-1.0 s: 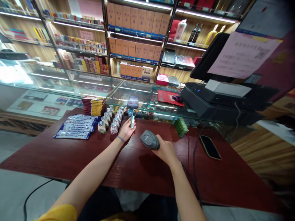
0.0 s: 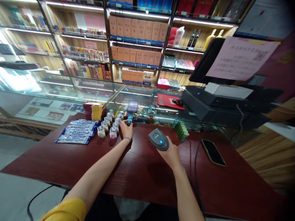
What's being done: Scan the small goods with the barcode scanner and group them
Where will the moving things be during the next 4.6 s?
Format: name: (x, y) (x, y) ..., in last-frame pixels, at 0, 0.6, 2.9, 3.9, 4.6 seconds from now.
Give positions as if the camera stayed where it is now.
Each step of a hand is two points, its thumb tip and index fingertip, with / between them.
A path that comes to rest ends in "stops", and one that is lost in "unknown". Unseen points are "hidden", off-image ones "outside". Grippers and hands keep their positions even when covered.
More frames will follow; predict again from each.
gray barcode scanner: (159, 139) (160, 139) (183, 135) (149, 145) (151, 144)
small blue gum pack: hidden hidden (142, 128) (128, 127) (128, 124)
left hand: (132, 123)/(127, 121) (134, 123)/(127, 118) (142, 125)/(142, 119) (131, 129)/(128, 122) (131, 126)/(128, 121)
right hand: (158, 146)/(161, 142) (160, 145)/(162, 140) (176, 139)/(180, 135) (151, 152)/(152, 144) (152, 150)/(154, 145)

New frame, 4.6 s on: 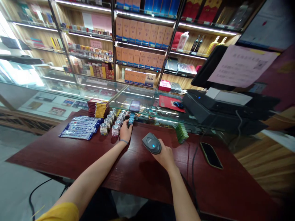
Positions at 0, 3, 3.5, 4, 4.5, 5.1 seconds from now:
gray barcode scanner: (152, 144) hidden (163, 140) (169, 140) (172, 141) (178, 139)
small green gum pack: (183, 138) (142, 128) (142, 121) (141, 119) (141, 118) (143, 121)
left hand: (133, 125)/(130, 120) (141, 125)/(141, 121) (145, 122)/(142, 118) (143, 120)/(141, 116) (143, 119)/(140, 116) (146, 123)/(140, 116)

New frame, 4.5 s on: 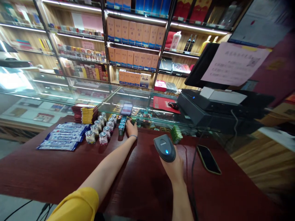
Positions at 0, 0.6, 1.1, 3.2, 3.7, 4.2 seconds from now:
gray barcode scanner: (165, 148) (171, 146) (203, 150) (148, 152) (158, 149) (166, 149)
small green gum pack: (177, 138) (177, 138) (177, 138) (133, 134) (134, 130) (133, 125)
left hand: (136, 123)/(133, 120) (138, 127)/(132, 120) (173, 142)/(174, 134) (133, 130)/(134, 126) (137, 131)/(134, 126) (136, 125)/(132, 123)
right hand: (163, 153)/(166, 149) (166, 150)/(171, 146) (193, 149)/(192, 155) (151, 160)/(152, 151) (157, 155)/(160, 149) (162, 154)/(167, 150)

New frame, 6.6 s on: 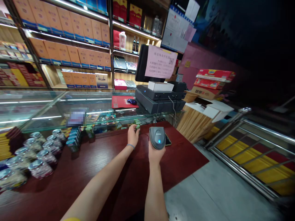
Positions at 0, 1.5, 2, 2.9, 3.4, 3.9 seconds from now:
gray barcode scanner: (157, 138) hidden (117, 149) (121, 148) (139, 136) (160, 135)
small green gum pack: (137, 128) (87, 143) (89, 138) (89, 134) stops
left hand: (138, 129)/(137, 126) (89, 140)/(88, 135) (94, 137)/(87, 135) (95, 135)/(84, 131) (111, 131)/(103, 125) (139, 129)/(137, 121)

